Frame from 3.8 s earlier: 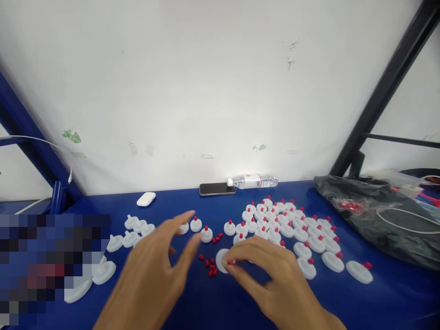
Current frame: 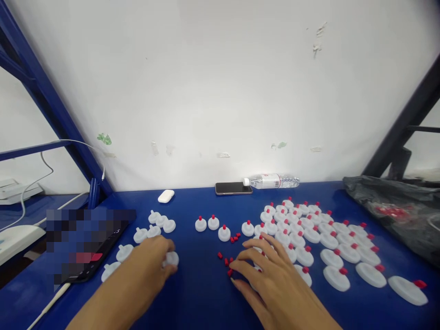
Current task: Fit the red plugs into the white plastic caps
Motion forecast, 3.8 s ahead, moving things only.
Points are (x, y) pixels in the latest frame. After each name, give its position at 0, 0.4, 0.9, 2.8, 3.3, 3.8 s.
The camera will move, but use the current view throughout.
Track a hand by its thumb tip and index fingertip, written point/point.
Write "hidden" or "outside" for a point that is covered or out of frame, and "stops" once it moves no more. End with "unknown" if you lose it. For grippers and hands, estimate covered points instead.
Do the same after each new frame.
white plastic cap: (171, 260) (196, 266) (222, 271) (266, 249) (292, 291) (292, 283)
white plastic cap: (111, 272) (111, 272) (111, 272) (111, 272) (111, 272) (154, 271)
small red plug: hidden (232, 279) (235, 267) hidden hidden hidden
left hand: (168, 268)/(177, 256) (189, 263)/(194, 265) (215, 276)/(222, 274) (217, 264)/(230, 240) (107, 248)/(111, 246) (151, 256)/(154, 268)
right hand: (240, 272)/(231, 272) (235, 269)/(234, 279) (241, 267)/(237, 268) (267, 257)/(266, 256) (282, 278)/(277, 286) (259, 273)/(251, 270)

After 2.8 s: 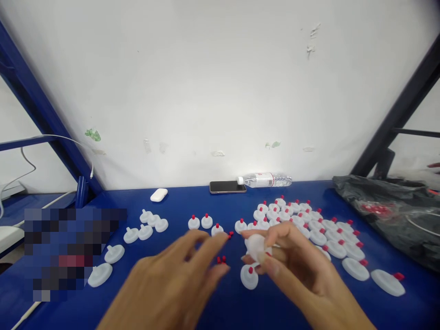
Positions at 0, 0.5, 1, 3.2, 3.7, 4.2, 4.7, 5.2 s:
white plastic cap: (256, 247) (282, 288) (281, 278) stops
white plastic cap: (100, 275) (100, 275) (144, 272) (244, 261) (241, 246) (239, 247) (234, 248) (234, 248)
white plastic cap: (114, 254) (114, 254) (114, 254) (114, 254) (133, 258) (146, 261) (171, 245) (198, 250)
small red plug: hidden hidden hidden (252, 275) (245, 260) (240, 250) (236, 242) (236, 242)
left hand: (208, 263)/(221, 239) (94, 250)/(99, 247) (142, 257)/(145, 269) (217, 269)/(245, 248) unknown
right hand: (257, 256)/(257, 254) (273, 276)/(268, 283) (250, 271)/(242, 268) (243, 278)/(241, 245) (246, 247)/(236, 252) (250, 246)/(241, 251) (251, 229)/(244, 239) (245, 225)/(235, 232)

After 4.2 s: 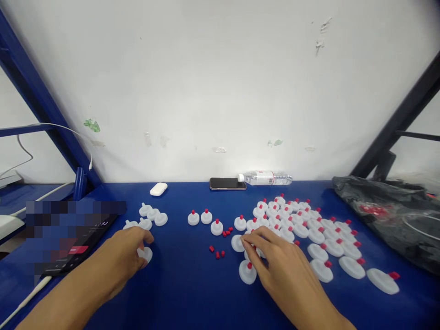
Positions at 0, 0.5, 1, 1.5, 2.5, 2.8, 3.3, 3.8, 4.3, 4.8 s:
white plastic cap: (144, 254) (169, 239) (195, 245) (223, 251) (253, 251) (239, 245) (222, 287) hidden hidden hidden
white plastic cap: (144, 225) (144, 225) (144, 225) (144, 225) (144, 225) (144, 225) (158, 234) (171, 244) (188, 242) (216, 253)
small red plug: (241, 248) (235, 239) stops
small red plug: hidden (231, 227) (233, 234) (236, 245) hidden hidden hidden hidden hidden hidden
small red plug: hidden hidden hidden hidden hidden hidden hidden (223, 254) (225, 250) (228, 246)
left hand: (139, 258)/(148, 244) (168, 239)/(173, 235) (186, 252)/(204, 235) (219, 258)/(227, 255) (280, 261)/(269, 241) (250, 249)/(248, 228) (149, 221)/(150, 210) (166, 240)/(173, 233) (186, 243)/(193, 237) (214, 257)/(222, 250)
right hand: (250, 242)/(241, 247) (251, 225)/(243, 235) (245, 221)/(235, 228) (241, 247)/(231, 252) (249, 263)/(235, 233) (247, 240)/(242, 234) (218, 278)/(218, 284) (242, 255)/(223, 248) (227, 260)/(227, 269) (236, 247)/(228, 246)

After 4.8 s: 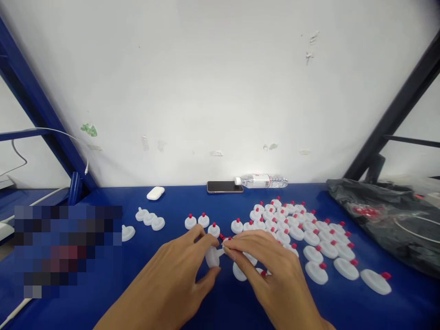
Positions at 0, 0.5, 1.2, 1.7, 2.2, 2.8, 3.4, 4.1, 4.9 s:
white plastic cap: (212, 258) (225, 253) (243, 265) (198, 240) (185, 251) stops
white plastic cap: (157, 224) (157, 224) (157, 224) (157, 224) (157, 224) (168, 233) (215, 240) (244, 244) (246, 254)
small red plug: (224, 249) (232, 262) (246, 284) (201, 234) (185, 244) stops
small red plug: (214, 259) (214, 259) (214, 259) (214, 259) hidden hidden hidden (257, 257) (253, 271)
left hand: (211, 261)/(219, 254) (217, 256)/(235, 248) (226, 263)/(242, 260) (192, 240)/(197, 234) (155, 241)/(157, 213) (166, 238)/(167, 225) (209, 244)/(217, 243) (247, 256)/(254, 232) (266, 283)/(262, 244)
right hand: (232, 250)/(224, 250) (231, 269)/(231, 236) (244, 295)/(234, 249) (238, 252)/(228, 235) (222, 274)/(213, 266) (226, 271)/(218, 273) (245, 249)/(241, 253) (257, 257)/(261, 250) (263, 272)/(264, 271)

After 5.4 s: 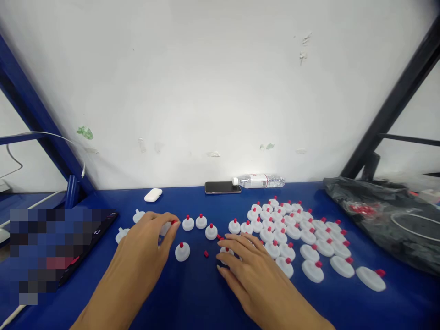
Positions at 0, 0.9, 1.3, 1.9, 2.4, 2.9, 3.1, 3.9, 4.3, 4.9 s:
white plastic cap: (166, 228) (162, 251) stops
white plastic cap: (122, 236) (129, 237) (137, 243) (207, 243) (227, 242) (225, 248) (223, 252) (195, 271) stops
white plastic cap: (147, 221) (147, 221) (147, 221) (147, 221) (147, 221) (147, 221) (147, 221) (147, 221) (150, 225) (154, 232)
small red plug: (174, 221) (162, 245) stops
small red plug: hidden (219, 244) (217, 253) (226, 246) (237, 254) hidden hidden hidden (194, 266) (194, 266)
left hand: (174, 220)/(177, 224) (133, 234)/(136, 233) (135, 243)/(140, 233) (203, 248)/(217, 237) (215, 262)/(227, 227) (241, 268)/(237, 239) (244, 272)/(241, 256) (193, 260)/(199, 267) (152, 225)/(158, 208) (152, 233)/(159, 223)
right hand: (224, 262)/(217, 260) (222, 250)/(221, 249) (220, 249)/(215, 258) (232, 246)/(228, 249) (238, 252)/(237, 256) (238, 257)/(230, 263) (237, 258)/(230, 266) (216, 271)/(206, 266) (219, 279)/(199, 262) (218, 263)/(205, 268)

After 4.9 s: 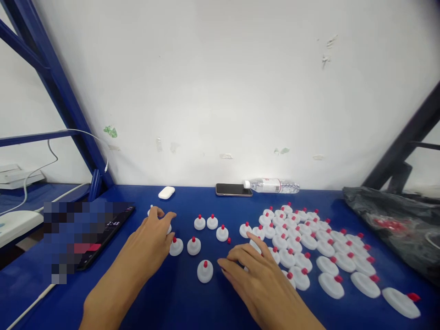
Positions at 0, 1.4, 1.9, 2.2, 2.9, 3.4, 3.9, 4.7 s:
white plastic cap: (167, 227) (237, 247) (242, 244) (243, 249) (220, 233) (219, 242) (217, 243) (214, 244)
small red plug: hidden (247, 254) (254, 254) hidden hidden hidden hidden (215, 236)
left hand: (167, 229)/(173, 219) (231, 253)/(253, 241) (240, 255)/(254, 228) (260, 261)/(256, 236) (239, 236)/(232, 225) (228, 238)/(232, 239) (217, 242)/(228, 252) (164, 208)/(159, 202)
right hand: (230, 264)/(217, 267) (255, 256)/(253, 260) (260, 254)/(256, 256) (267, 262)/(259, 264) (257, 248)/(254, 232) (249, 251)/(234, 243) (251, 252)/(235, 246) (232, 244)/(229, 249)

